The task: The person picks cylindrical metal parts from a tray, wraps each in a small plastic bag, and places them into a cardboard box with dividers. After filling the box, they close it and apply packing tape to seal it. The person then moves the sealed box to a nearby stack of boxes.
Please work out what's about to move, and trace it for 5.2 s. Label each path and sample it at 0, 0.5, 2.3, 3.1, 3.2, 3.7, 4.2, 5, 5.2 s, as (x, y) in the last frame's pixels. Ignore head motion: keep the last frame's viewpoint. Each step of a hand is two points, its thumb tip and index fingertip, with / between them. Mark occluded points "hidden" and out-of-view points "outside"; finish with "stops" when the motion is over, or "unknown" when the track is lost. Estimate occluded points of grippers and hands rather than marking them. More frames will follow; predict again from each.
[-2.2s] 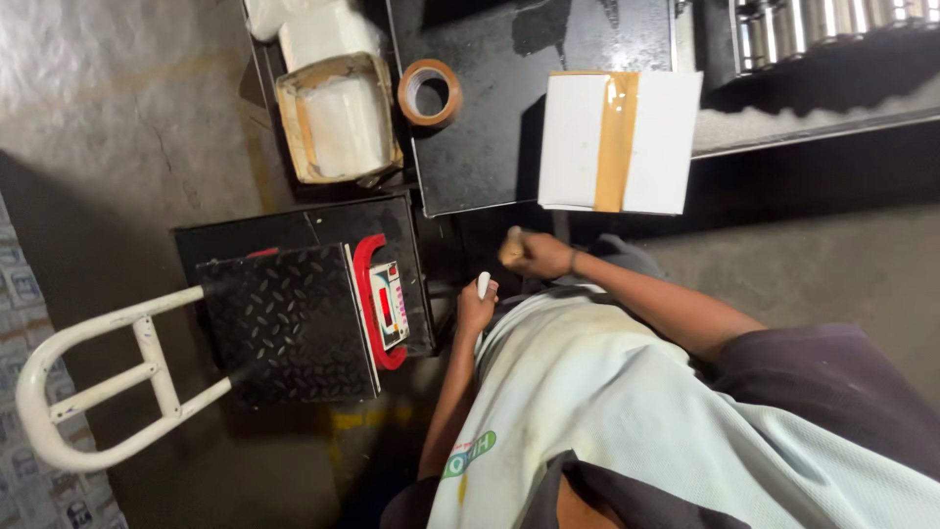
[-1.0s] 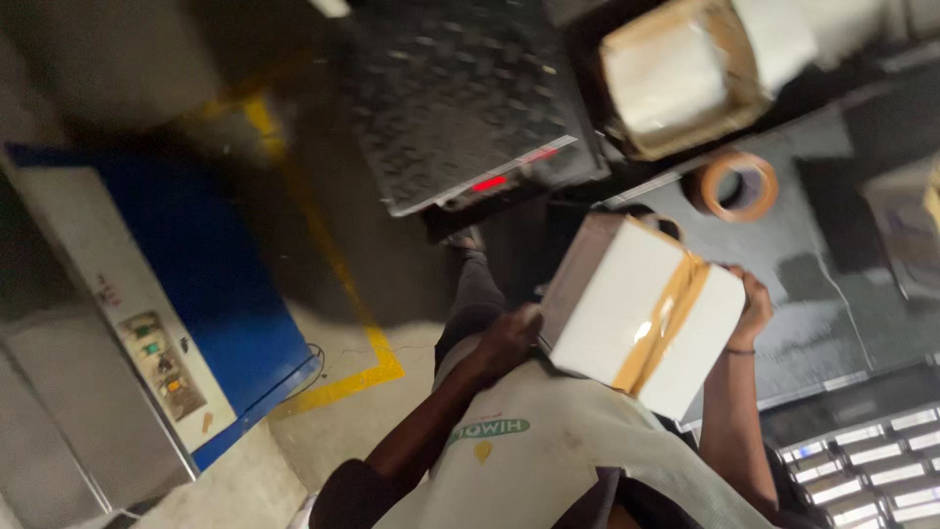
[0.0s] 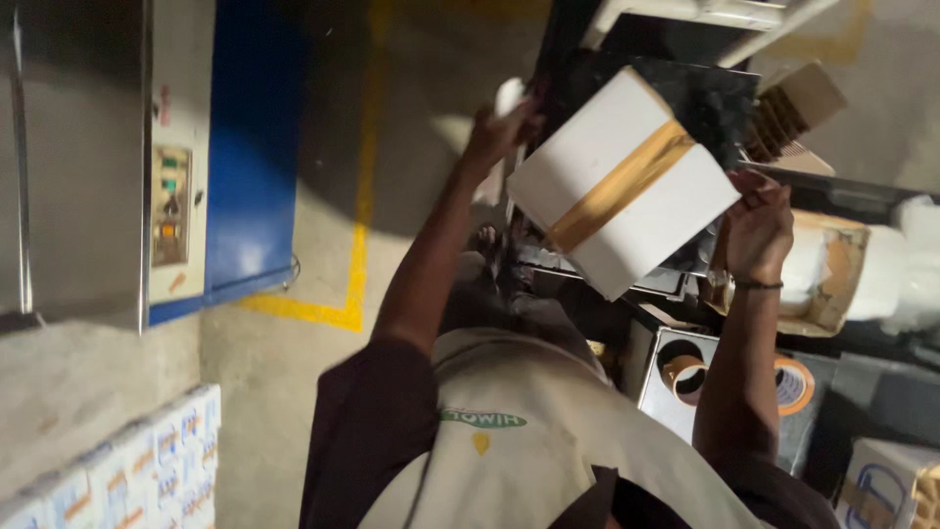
white taped carton: (623, 184) (601, 250) outside hidden hidden hidden hidden hidden hidden
folded bundle of plastic bags: (508, 100) (510, 256) outside (338, 401) (365, 391) (460, 356) (545, 321) (692, 394) (647, 397)
open cardboard box with dividers: (893, 488) (893, 488) (893, 488) (893, 488) (893, 488) (893, 488) (903, 480) (714, 472) (668, 481)
left hand: (536, 100)/(545, 104) (525, 254)/(514, 233) outside (366, 414)/(370, 412) (387, 404)/(392, 402) (495, 362)/(496, 357) (572, 335)/(568, 332) (678, 431)/(698, 425) (631, 434)/(645, 430)
right hand: (788, 188)/(754, 174) (659, 185)/(638, 178) outside outside outside (630, 490)/(642, 479) (836, 527)/outside (629, 483)/(659, 500) (584, 495)/(615, 512)

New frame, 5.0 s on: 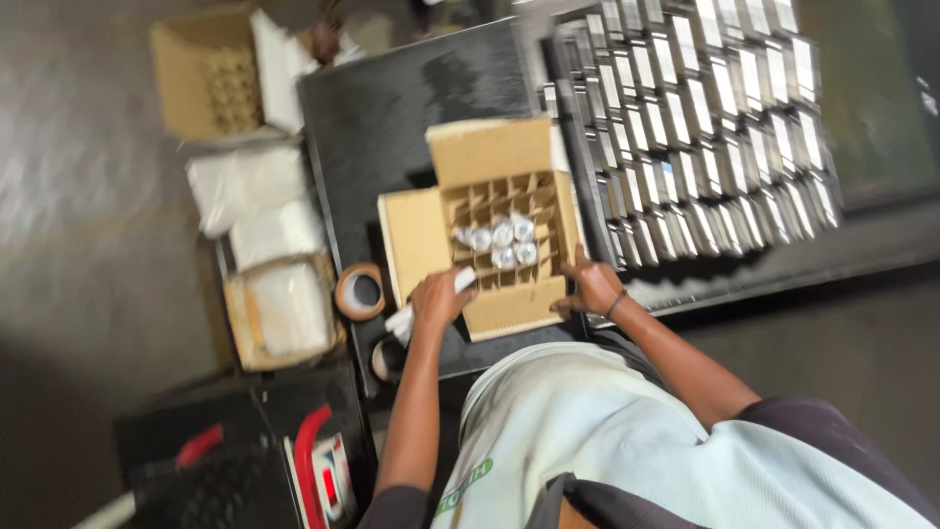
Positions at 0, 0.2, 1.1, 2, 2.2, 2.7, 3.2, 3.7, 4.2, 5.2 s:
folded bundle of plastic bags: (433, 298) (458, 329) (466, 333) (463, 332) (465, 335) (521, 334) (569, 303) (553, 294) (558, 294) (507, 346)
open cardboard box with dividers: (502, 235) (533, 271) (533, 273) (536, 274) (535, 276) (549, 279) stops
steel cylinder: hidden hidden hidden hidden hidden hidden hidden (717, 195) (655, 272) (557, 318)
small clear plastic bag: hidden hidden hidden hidden hidden hidden (589, 330) (571, 279) (578, 274) (536, 314)
left hand: (474, 292)/(463, 272) (500, 325)/(494, 309) (506, 322)/(485, 312) (484, 320)/(483, 302) (494, 317)/(485, 304) (517, 307)/(512, 293) (583, 295)/(574, 291) (567, 293)/(556, 285) (572, 289)/(561, 282) (513, 332)/(496, 307)
right hand: (549, 308)/(557, 265) (583, 341)/(590, 299) (578, 342)/(584, 303) (587, 299)/(577, 283) (579, 289)/(576, 280) (559, 317)/(561, 307) (592, 312)/(581, 282) (670, 225)/(708, 209) (672, 265)/(652, 274) (564, 336)/(566, 303)

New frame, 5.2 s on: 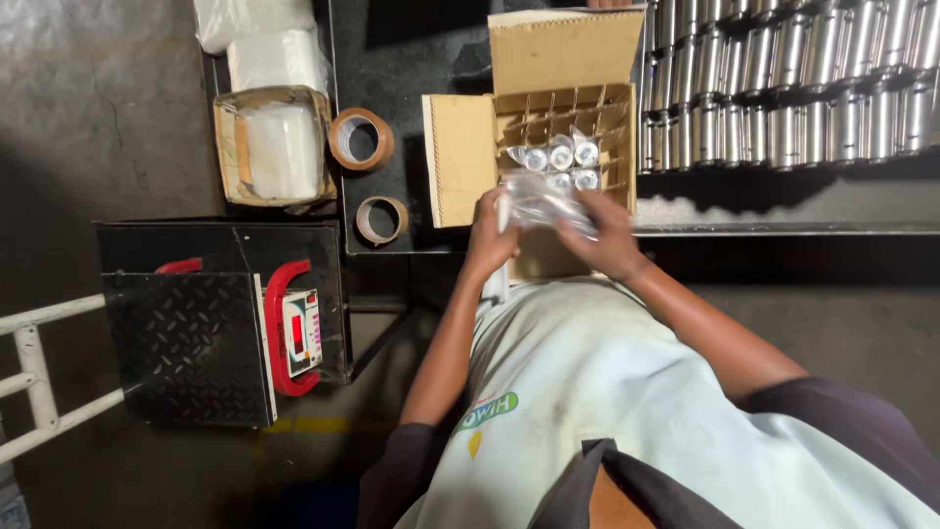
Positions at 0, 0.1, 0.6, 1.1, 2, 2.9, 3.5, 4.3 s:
folded bundle of plastic bags: (502, 235) (507, 238) (498, 248) (476, 256) (585, 183) (557, 193) (465, 251) (502, 216)
steel cylinder: (561, 212) (543, 217) (527, 213) (544, 213) stops
steel cylinder: hidden hidden hidden hidden hidden (645, 208) (513, 217) hidden
small clear plastic bag: (540, 203) (539, 214) (523, 215) (544, 213) stops
small clear plastic bag: hidden hidden hidden hidden (594, 178) (584, 174) (503, 220) hidden
left hand: (512, 222)/(500, 191) (517, 222)/(507, 186) (512, 232)/(506, 188) (480, 228)/(487, 216) (598, 193)/(588, 187) (580, 192)/(570, 194) (462, 213)/(464, 221) (523, 187)/(520, 180)
right hand: (564, 227)/(575, 192) (548, 236)/(549, 190) (514, 225)/(529, 201) (625, 206)/(627, 144) (614, 208)/(612, 178) (666, 208)/(655, 203) (515, 228)/(508, 209) (576, 182)/(579, 180)

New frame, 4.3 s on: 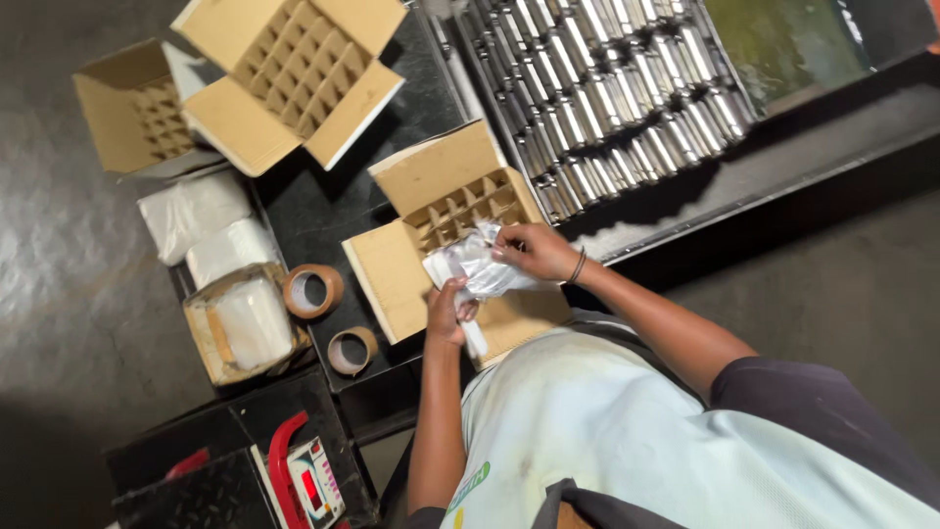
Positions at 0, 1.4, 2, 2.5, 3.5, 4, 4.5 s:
folded bundle of plastic bags: (457, 303) (483, 291) (445, 326) (448, 326) (454, 316) (486, 276) (446, 295)
steel cylinder: hidden (495, 257) (548, 306) (510, 274) hidden hidden hidden
small clear plastic bag: (488, 264) (464, 240) (534, 314) (505, 278) hidden hidden hidden
small clear plastic bag: hidden hidden hidden hidden hidden (503, 302) (483, 267)
left hand: (464, 271)/(461, 265) (479, 280)/(482, 268) (450, 295)/(455, 304) (446, 293)/(450, 302) (454, 295)/(457, 282) (492, 274)/(488, 270) (461, 289)/(454, 293)
right hand: (499, 253)/(502, 250) (517, 248)/(507, 262) (549, 310)/(538, 293) (508, 290)/(497, 269) (486, 286)/(492, 272) (501, 285)/(495, 257) (585, 266)/(596, 220)

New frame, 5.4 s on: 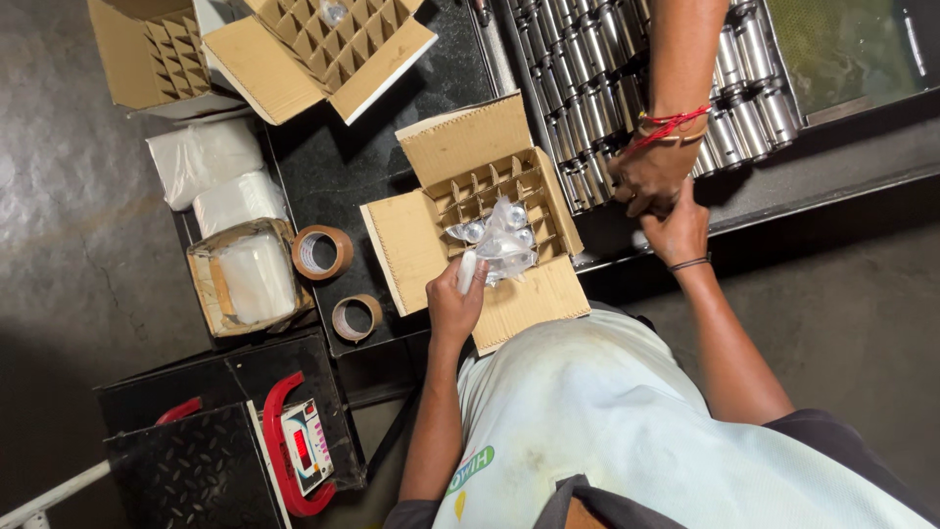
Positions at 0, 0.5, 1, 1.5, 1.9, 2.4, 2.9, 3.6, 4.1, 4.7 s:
folded bundle of plastic bags: (467, 272) (473, 268) (482, 266) (526, 260) (453, 312) (491, 289) (479, 250) (530, 244) (452, 301) (488, 269)
steel cylinder: hidden hidden hidden (540, 247) (512, 271) hidden hidden hidden hidden hidden
steel cylinder: hidden hidden hidden hidden hidden hidden hidden (510, 229) (453, 234) hidden
small clear plastic bag: (505, 242) (509, 244) (515, 243) (484, 239) (493, 262) hidden hidden hidden hidden hidden
small clear plastic bag: hidden hidden hidden hidden hidden (470, 249) (509, 239) (471, 241) (450, 236) hidden
left hand: (485, 259)/(478, 271) (491, 255)/(484, 262) (500, 255)/(492, 262) (523, 252)/(522, 249) (435, 278)/(450, 283) (471, 270)/(475, 255) (502, 252)/(493, 256) (518, 237)/(517, 229) (438, 263)/(445, 269) (467, 242)/(472, 230)
right hand: (644, 211)/(674, 179) (631, 214)/(663, 187) (618, 191)/(651, 163) (552, 262)/(549, 237) (503, 272)/(491, 263) (495, 260)/(500, 254) (567, 216)/(564, 183) (543, 235)/(528, 213) (455, 244)/(444, 224) (492, 238)/(492, 233)

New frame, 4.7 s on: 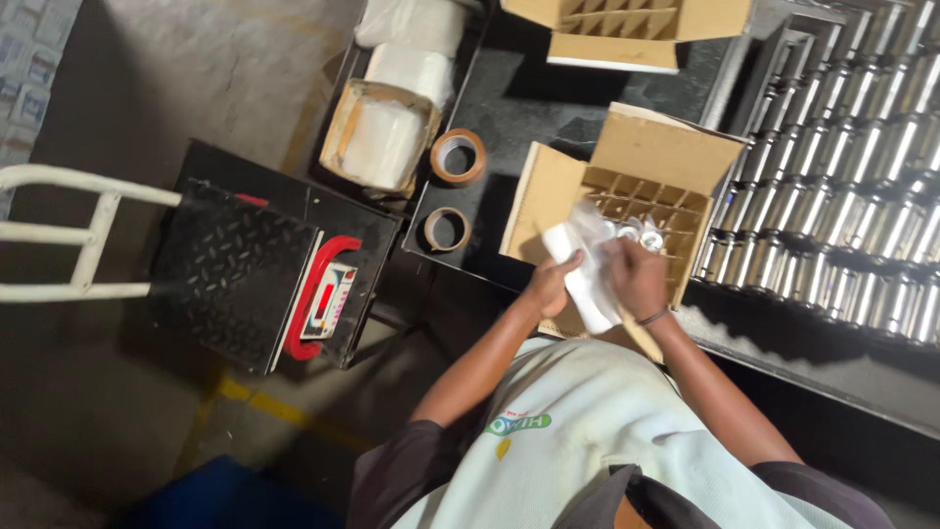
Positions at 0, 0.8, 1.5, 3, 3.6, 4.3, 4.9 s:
folded bundle of plastic bags: (579, 276) (587, 242) (533, 266) (591, 255) (589, 260) (600, 261) (591, 262)
steel cylinder: hidden (805, 226) (596, 208) stops
steel cylinder: hidden hidden hidden (728, 340) (746, 333) stops
small clear plastic bag: (593, 235) (630, 253) (583, 201) (591, 206) stops
left hand: (579, 241)/(587, 236) (605, 245)/(591, 247) (546, 230)/(549, 239) (607, 260)/(591, 259) (611, 260)/(600, 257) (624, 262)/(609, 263) (615, 262)/(601, 263)
right hand: (604, 253)/(605, 250) (778, 235)/(788, 254) (590, 218)/(590, 197) (745, 293)/(762, 297) (688, 327)/(700, 326) (739, 346)/(754, 352) (725, 340)/(750, 339)

